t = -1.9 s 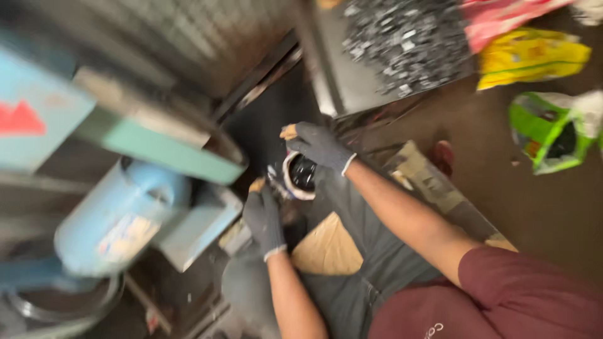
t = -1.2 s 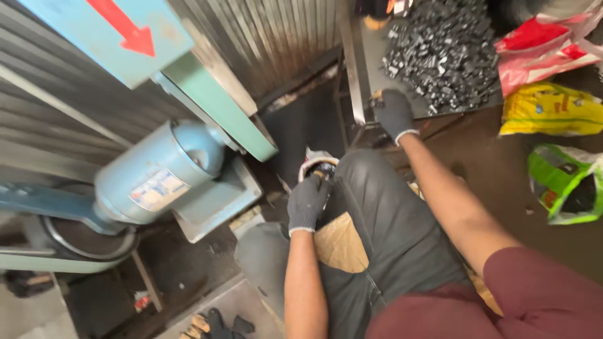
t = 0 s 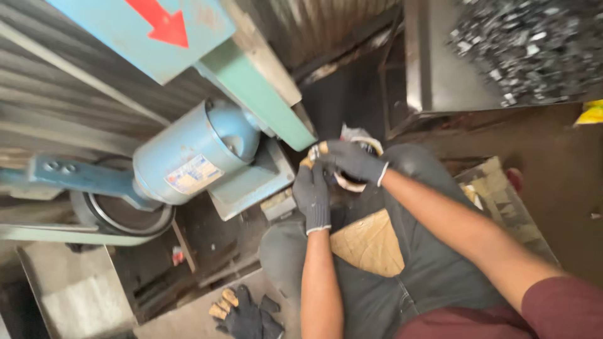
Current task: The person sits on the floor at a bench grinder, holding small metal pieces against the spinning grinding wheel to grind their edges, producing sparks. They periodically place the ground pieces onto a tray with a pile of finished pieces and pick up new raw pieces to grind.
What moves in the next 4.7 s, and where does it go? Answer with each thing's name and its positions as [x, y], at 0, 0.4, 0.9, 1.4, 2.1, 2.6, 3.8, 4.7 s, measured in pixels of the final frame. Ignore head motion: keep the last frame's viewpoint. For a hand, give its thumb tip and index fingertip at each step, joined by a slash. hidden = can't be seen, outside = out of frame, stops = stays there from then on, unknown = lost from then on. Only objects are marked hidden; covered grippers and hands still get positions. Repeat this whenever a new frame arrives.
small metal piece: [314, 153] [316, 153] [314, 150] [321, 139] [324, 159] [319, 145] [313, 152] hidden
left hand: [317, 162]/[315, 167] [318, 161]/[317, 168] [317, 158]/[323, 157] [320, 150]/[319, 151] [323, 164]/[319, 156] [314, 150]/[321, 146] [313, 154]/[316, 169] [332, 165]/[326, 167]
right hand: [323, 159]/[320, 156] [323, 166]/[322, 155] [321, 155]/[314, 150] [328, 140]/[325, 139] [332, 163]/[335, 162] [331, 153]/[327, 142] [322, 147]/[323, 146] [365, 123]/[362, 116]

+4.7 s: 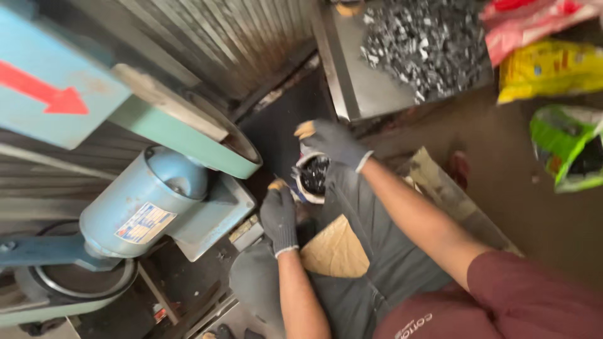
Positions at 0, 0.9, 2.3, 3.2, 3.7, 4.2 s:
small metal piece: hidden hidden [267, 175] [267, 172] [268, 159] [277, 174]
left hand: [285, 184]/[282, 187] [339, 186]/[327, 177] [269, 182]/[269, 187] [271, 177]/[275, 180] [269, 170]/[276, 177] [275, 184]/[269, 177]
right hand: [305, 139]/[302, 133] [367, 93]/[357, 88] [268, 174]/[268, 175] [272, 177]/[265, 171] [271, 161]/[271, 162] [280, 178]/[282, 171]

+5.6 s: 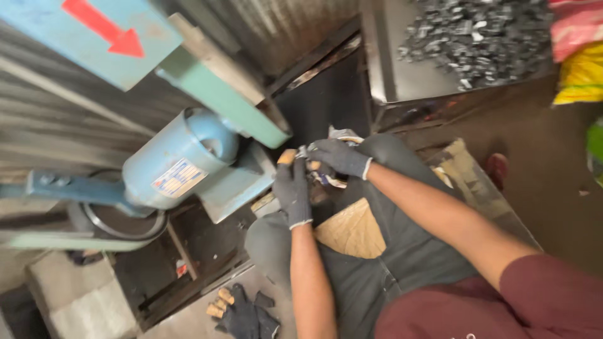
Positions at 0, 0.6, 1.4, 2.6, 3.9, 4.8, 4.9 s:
small metal piece: hidden hidden hidden [326, 158] [297, 147] [308, 151] [306, 153]
left hand: [300, 159]/[294, 158] [299, 153]/[302, 165] [318, 160]/[314, 161] [329, 166]/[332, 162] [301, 159]/[306, 170] [303, 156]/[301, 161] [303, 156]/[304, 162]
right hand: [308, 154]/[309, 156] [306, 146]/[307, 145] [360, 91]/[355, 88] [326, 159]/[323, 138] [305, 150]/[300, 148] [306, 158]/[309, 157] [310, 151]/[315, 156]

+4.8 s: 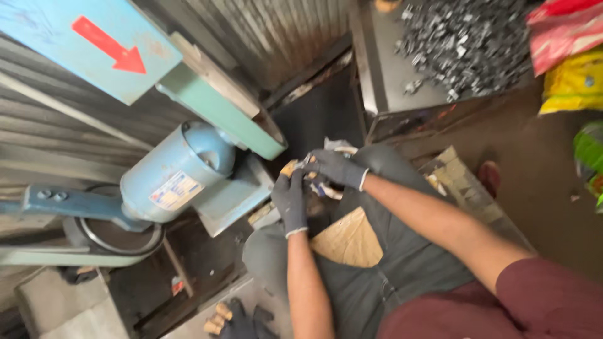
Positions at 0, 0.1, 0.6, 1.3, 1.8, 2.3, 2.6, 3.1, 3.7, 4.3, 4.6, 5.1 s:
small metal piece: [303, 163] [301, 164] [300, 151] [296, 161] [297, 160] [294, 153] hidden hidden hidden hidden hidden hidden
small metal piece: [413, 87] [413, 87] [413, 87] [413, 87] [413, 87] [413, 87] [413, 87] [394, 84] [327, 168] [294, 165] [289, 161] [290, 161]
left hand: [298, 168]/[296, 172] [298, 168]/[299, 173] [298, 154]/[301, 159] [295, 170]/[296, 180] [297, 167]/[301, 177] [295, 161]/[297, 158] [315, 173]/[310, 172] [342, 172]/[335, 174] [320, 175]/[321, 168] [299, 171]/[297, 171] [295, 169]/[300, 170] [298, 170]/[297, 180]
right hand: [302, 169]/[304, 169] [305, 163]/[311, 168] [307, 149]/[305, 145] [303, 163]/[306, 168] [304, 158]/[305, 156] [305, 154]/[305, 144] [369, 107]/[364, 91] [394, 95]/[395, 82] [326, 175]/[320, 146] [298, 168]/[293, 164] [298, 164]/[294, 163] [298, 163]/[296, 162]

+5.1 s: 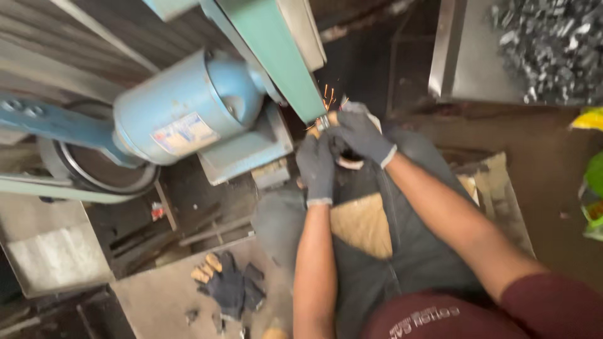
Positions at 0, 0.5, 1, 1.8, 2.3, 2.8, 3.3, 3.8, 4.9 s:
left hand: [324, 133]/[319, 144] [330, 129]/[331, 126] [330, 130]/[321, 126] [321, 133]/[323, 141] [319, 128]/[319, 125] [317, 131]/[321, 129] [322, 133]/[317, 140] [323, 130]/[323, 133] [365, 149]/[352, 150]
right hand: [327, 126]/[325, 123] [334, 122]/[329, 116] [337, 132]/[337, 122] [331, 122]/[330, 115] [327, 125]/[329, 123] [338, 134]/[331, 116] [335, 129]/[333, 133] [334, 120]/[333, 117] [465, 28]/[479, 18]

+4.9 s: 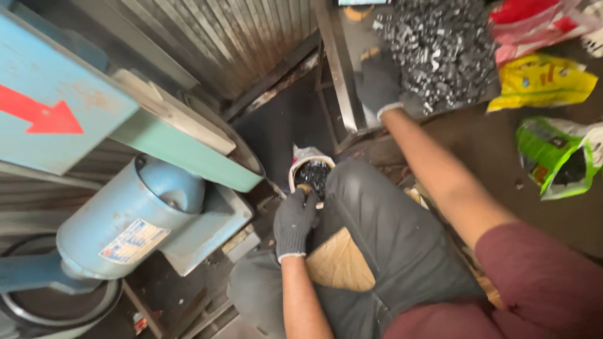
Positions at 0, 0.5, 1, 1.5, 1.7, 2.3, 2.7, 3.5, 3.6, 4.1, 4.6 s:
small metal piece: hidden hidden hidden [304, 185] [293, 182] [263, 185] [265, 177] [275, 185] [274, 184] [272, 170] [273, 186]
left hand: [313, 194]/[303, 198] [318, 209]/[310, 206] [321, 195]/[314, 193] [304, 198]/[300, 191] [294, 197]/[293, 192] [267, 188]/[272, 191] [269, 186]/[269, 182] [275, 190]/[273, 184] [272, 189]/[270, 187] [272, 177]/[276, 182] [271, 198]/[260, 187]
right hand: [357, 74]/[364, 64] [380, 97]/[380, 88] [369, 87]/[369, 76] [311, 185]/[302, 164] [297, 192]/[286, 181] [271, 185]/[271, 185] [276, 180]/[271, 177] [282, 184]/[286, 183] [280, 180]/[283, 179] [281, 168]/[279, 164] [282, 186]/[280, 183]

